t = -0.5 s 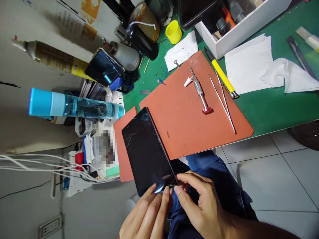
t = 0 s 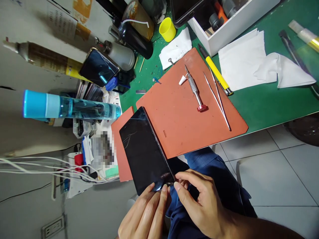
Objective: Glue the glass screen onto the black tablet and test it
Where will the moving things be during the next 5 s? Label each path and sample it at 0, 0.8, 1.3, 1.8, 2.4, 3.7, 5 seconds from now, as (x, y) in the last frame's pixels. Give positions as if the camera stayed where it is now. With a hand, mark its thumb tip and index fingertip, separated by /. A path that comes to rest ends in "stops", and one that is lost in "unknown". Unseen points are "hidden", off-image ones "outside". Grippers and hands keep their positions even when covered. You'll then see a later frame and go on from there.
left hand: (165, 196)/(167, 193) (165, 201)/(166, 193) (164, 201)/(167, 195) (165, 206)/(169, 198) (128, 191)/(138, 183) (138, 187)/(150, 182) (136, 185)/(147, 180)
right hand: (179, 183)/(173, 185) (174, 184)/(172, 186) (175, 184)/(172, 187) (175, 182)/(172, 185) (177, 184)/(174, 181) (156, 181)/(168, 178) (165, 170)/(170, 183)

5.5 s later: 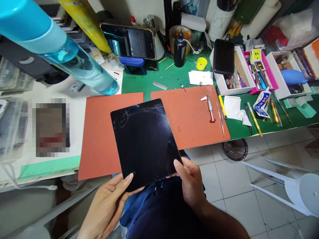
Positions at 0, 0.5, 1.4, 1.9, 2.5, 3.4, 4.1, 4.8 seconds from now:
black tablet: (146, 143) (145, 143) (144, 161) (131, 167) (130, 173) (134, 186) (146, 183) (138, 181)
right hand: (175, 159)/(173, 171) (176, 154)/(185, 169) (175, 180)/(171, 175) (173, 179)/(170, 184) (169, 173)/(166, 174) (167, 148)/(167, 151) (178, 143)/(177, 134) (168, 130)/(173, 129)

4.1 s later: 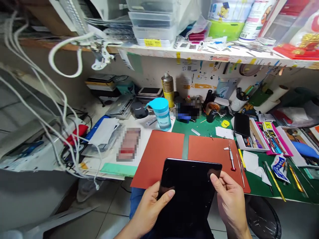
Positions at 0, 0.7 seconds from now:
left hand: (174, 189)/(177, 187) (175, 182)/(181, 176)
right hand: (211, 177)/(208, 171) (206, 166)/(206, 166)

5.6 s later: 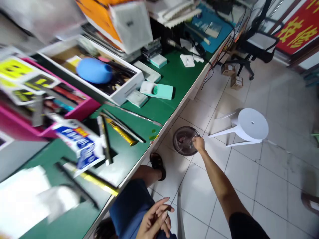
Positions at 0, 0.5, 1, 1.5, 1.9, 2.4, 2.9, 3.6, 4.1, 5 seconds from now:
left hand: (165, 212)/(169, 199) outside unknown
right hand: (189, 137)/(191, 135) outside unknown

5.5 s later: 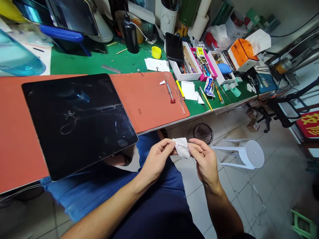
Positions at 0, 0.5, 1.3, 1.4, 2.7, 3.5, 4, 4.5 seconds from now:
small white wiping cloth: (182, 147) (180, 155) (176, 158) (176, 157) (171, 160) (171, 186) (153, 165) (146, 142)
left hand: (178, 141)/(178, 147) (177, 142)/(181, 148) (177, 157)/(180, 149) (177, 158)/(180, 148) (171, 161)/(169, 143) (173, 180)/(174, 182) (121, 178)/(131, 181) (39, 168)/(83, 156)
right hand: (189, 146)/(189, 140) (181, 150)/(179, 149) (178, 151)/(176, 151) (178, 153)/(177, 150) (178, 157)/(175, 149) (171, 186)/(171, 172) (149, 159)/(153, 158) (147, 136)/(143, 142)

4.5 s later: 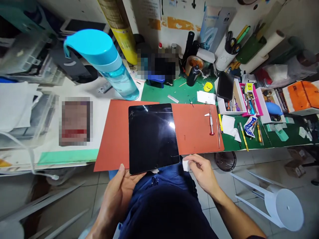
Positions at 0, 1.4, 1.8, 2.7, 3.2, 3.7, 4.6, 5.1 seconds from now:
black tablet: (153, 137) (152, 137) (146, 141) (146, 138) (146, 137) (148, 136) (147, 142) (147, 141)
small white wiping cloth: (186, 165) (191, 160) (171, 96) (170, 53) (171, 54) (193, 111) (171, 163) (165, 138)
left hand: (127, 161)/(143, 158) (140, 168)/(141, 172) (134, 170)/(142, 169) unknown
right hand: (188, 160)/(183, 163) (193, 157)/(189, 155) (171, 91)/(170, 93) (182, 63)/(168, 54) (183, 65)/(167, 56) (196, 109)/(195, 105) (166, 191)/(167, 169) (159, 169)/(161, 144)

